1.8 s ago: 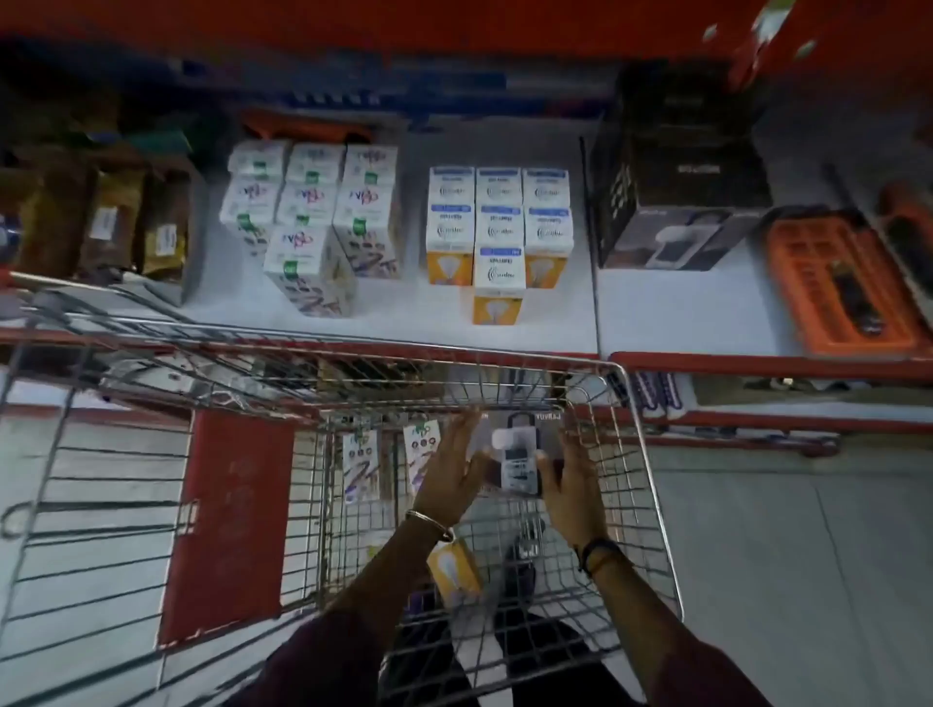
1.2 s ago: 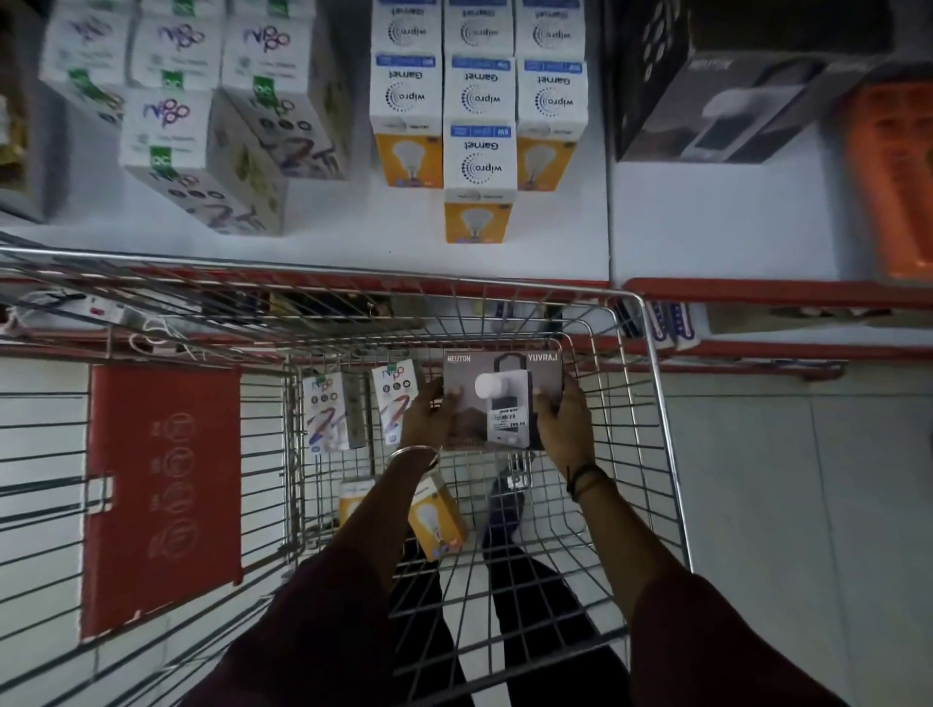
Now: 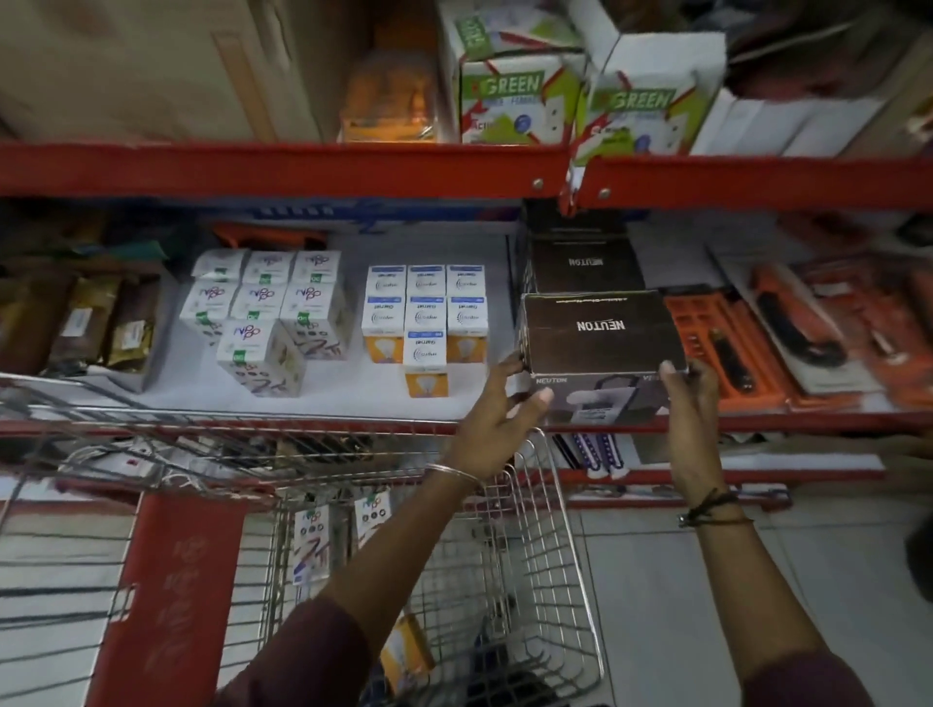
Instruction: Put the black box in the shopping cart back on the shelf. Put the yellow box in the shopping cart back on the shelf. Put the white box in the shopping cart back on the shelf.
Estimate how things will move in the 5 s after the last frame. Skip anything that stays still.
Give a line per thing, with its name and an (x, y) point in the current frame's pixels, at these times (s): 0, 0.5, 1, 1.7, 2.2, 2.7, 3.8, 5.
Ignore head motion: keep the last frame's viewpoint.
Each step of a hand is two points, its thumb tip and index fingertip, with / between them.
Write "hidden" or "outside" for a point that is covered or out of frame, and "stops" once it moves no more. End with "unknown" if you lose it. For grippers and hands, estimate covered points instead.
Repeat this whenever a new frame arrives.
yellow Wipro bulb box: (330, 647) (330, 647) (330, 647) (331, 676) (320, 661) (319, 520) (373, 363) (375, 363)
yellow Wipro bulb box: (405, 650) (405, 650) (405, 650) (399, 658) (404, 640) (412, 510) (462, 365) (455, 364)
left hand: (552, 392)/(533, 358) (558, 389)/(547, 363) (413, 505)/(410, 475) (335, 664)/(331, 615) (310, 664)/(317, 620) (309, 547)/(321, 482) (366, 385)/(364, 342) (331, 526)/(313, 505)
right hand: (667, 366)/(672, 355) (656, 369)/(661, 359) (503, 487)/(518, 464) (394, 645)/(394, 598) (403, 643)/(406, 587) (393, 543)/(414, 471) (478, 385)/(467, 335) (351, 527)/(376, 496)

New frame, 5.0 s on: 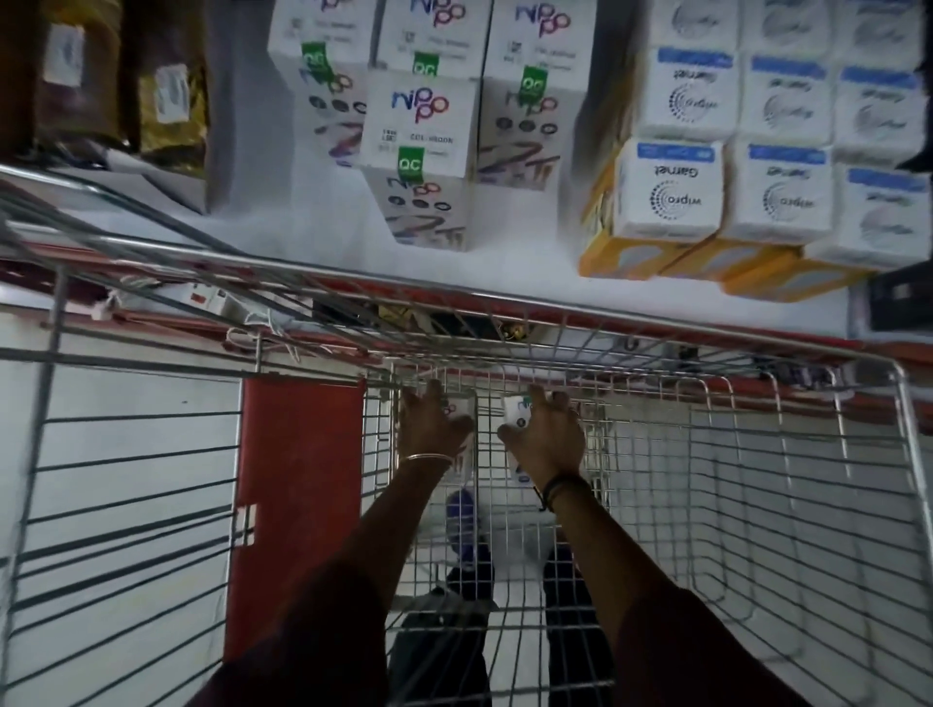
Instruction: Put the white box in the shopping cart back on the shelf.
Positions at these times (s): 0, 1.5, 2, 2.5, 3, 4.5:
yellow Wipro bulb box: (860, 226) (860, 226) (860, 226) (860, 226) (860, 226) (824, 216)
white Nippo box: (455, 423) (244, 127) (286, 147) (310, 161) (327, 144) (322, 134)
white Nippo box: (519, 426) (549, 180) (532, 184) (531, 185) (522, 160) (523, 167)
left hand: (472, 422)/(444, 390) (314, 193)/(231, 144) (352, 207)/(241, 123) (312, 144)/(337, 161) (324, 119)/(362, 150) (665, 196)/(608, 211)
right hand: (502, 429)/(528, 391) (486, 228)/(577, 176) (459, 235)/(609, 186) (549, 150)/(515, 188) (532, 135)/(499, 166) (862, 205)/(753, 254)

